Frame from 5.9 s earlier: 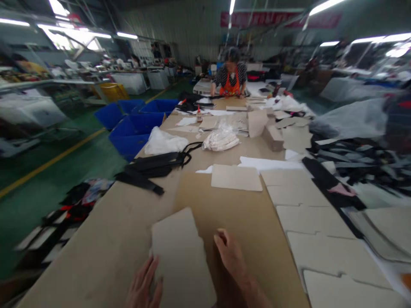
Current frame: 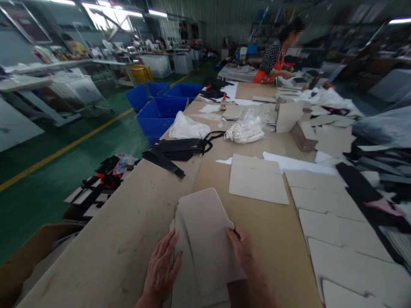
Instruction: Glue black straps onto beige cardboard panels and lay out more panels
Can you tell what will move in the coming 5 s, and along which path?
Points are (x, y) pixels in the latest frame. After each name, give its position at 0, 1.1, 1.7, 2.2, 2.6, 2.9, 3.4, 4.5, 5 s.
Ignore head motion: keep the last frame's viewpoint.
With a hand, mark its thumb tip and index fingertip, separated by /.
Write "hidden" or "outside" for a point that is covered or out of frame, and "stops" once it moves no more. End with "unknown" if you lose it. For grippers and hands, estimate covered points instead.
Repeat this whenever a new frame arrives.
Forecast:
stack of beige cardboard panels: (196, 265) (200, 260) (197, 275) (199, 264) (201, 262) (201, 269) (198, 278) (193, 280) (195, 272)
beige cardboard panel: (211, 240) (256, 203) (258, 197) stops
beige cardboard panel: hidden (200, 253) (197, 252) (255, 244) (260, 231) (260, 231) (262, 228) stops
beige cardboard panel: hidden hidden hidden (202, 259) (202, 259) (202, 259) (200, 263) (230, 255) (272, 285)
beige cardboard panel: hidden hidden hidden hidden hidden hidden hidden (191, 265) (196, 258)
left hand: (178, 253)/(179, 235) (177, 253)/(179, 235) (178, 254)/(179, 234) (178, 252)/(180, 234) (178, 251)/(180, 233) (178, 252)/(180, 233) (178, 253)/(181, 235) (182, 252)/(177, 232) (185, 256)/(174, 245)
right hand: (229, 230)/(224, 229) (255, 191)/(253, 186) (214, 237)/(211, 224) (260, 218)/(254, 215) (258, 210)/(252, 207) (255, 211)/(250, 207) (220, 252)/(216, 251) (247, 254)/(244, 248) (277, 258)/(262, 250)

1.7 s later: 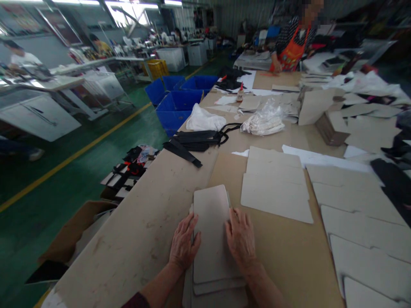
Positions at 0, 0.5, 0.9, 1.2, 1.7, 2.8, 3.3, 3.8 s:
stack of beige cardboard panels: (214, 252) (216, 244) (217, 242) (217, 248) (215, 255) (210, 257) (211, 251) (217, 261)
beige cardboard panel: (214, 234) (270, 232) (275, 221) (276, 221) (279, 218) stops
beige cardboard panel: hidden (218, 240) (218, 240) (218, 240) (216, 243) (245, 239) (286, 271) (279, 260)
left hand: (196, 233)/(198, 216) (197, 232)/(198, 216) (197, 231)/(198, 216) (196, 232)/(198, 216) (197, 232)/(199, 217) (200, 232)/(196, 215) (202, 236)/(192, 226) (207, 245)/(200, 231)
right hand: (230, 222)/(227, 210) (277, 208)/(270, 206) (274, 202)/(268, 198) (271, 202)/(266, 198) (236, 235)/(232, 234) (263, 239)/(260, 234) (293, 247)/(278, 239) (284, 237)/(271, 226)

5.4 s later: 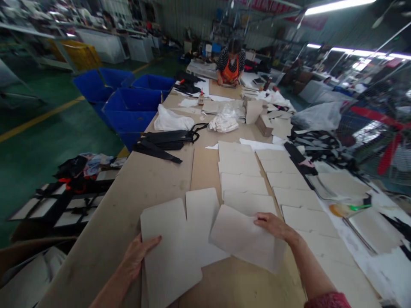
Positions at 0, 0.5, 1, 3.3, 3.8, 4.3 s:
stack of beige cardboard panels: (170, 252) (148, 252) (149, 254) (148, 260) (147, 273) (143, 274)
beige cardboard panel: (247, 238) (255, 226) (255, 226) (257, 232) stops
beige cardboard panel: (204, 224) (204, 224) (204, 224) (273, 279) (257, 271) (257, 271)
left hand: (162, 237)/(158, 232) (141, 251)/(134, 247) (143, 250)/(137, 245) (140, 254)/(135, 247) (141, 253)/(135, 245) (139, 256)/(134, 247)
right hand: (256, 222)/(254, 227) (260, 217)/(257, 219) (261, 217)/(256, 217) (248, 250)/(242, 241) (167, 252)/(168, 242) (164, 251)/(169, 238)

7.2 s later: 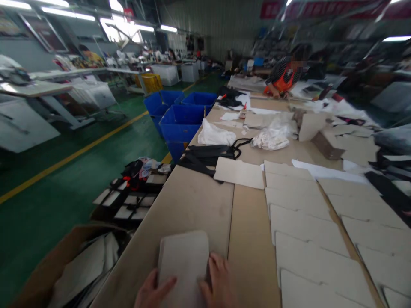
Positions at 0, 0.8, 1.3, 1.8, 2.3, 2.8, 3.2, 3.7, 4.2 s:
stack of beige cardboard panels: (183, 274) (186, 278) (186, 275) (186, 272) outside (182, 301) (183, 283) (184, 299) outside
beige cardboard panel: (184, 272) (218, 233) (236, 184) (234, 187) (227, 195) stops
beige cardboard panel: hidden hidden hidden (187, 272) outside (195, 299) (233, 224) (233, 222) (233, 263)
right hand: (206, 282)/(207, 262) (234, 212)/(235, 216) (230, 176)/(231, 175) (232, 181)/(230, 177) (207, 268)/(208, 260) (212, 265)/(209, 267) (231, 201)/(230, 204) (229, 207)/(228, 203) (234, 245)/(238, 232)

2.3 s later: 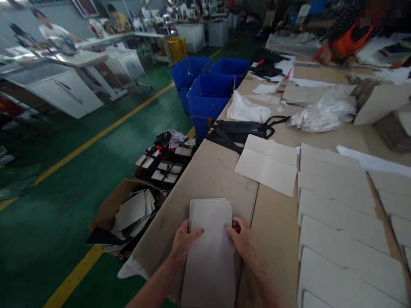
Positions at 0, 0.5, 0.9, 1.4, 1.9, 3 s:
stack of beige cardboard panels: (210, 252) (209, 243) (210, 232) (211, 243) (208, 251) (191, 236)
beige cardboard panel: (211, 254) (220, 244) (256, 198) (256, 196) (252, 229) (255, 190)
left hand: (203, 229)/(199, 224) (199, 222)/(198, 224) (203, 225)/(198, 222) (202, 225)/(198, 222) (197, 228)/(193, 223) (182, 235)/(178, 226)
right hand: (230, 226)/(230, 221) (236, 225)/(232, 226) (257, 177)/(255, 180) (254, 182)/(253, 178) (255, 214)/(260, 205) (264, 173)/(262, 173)

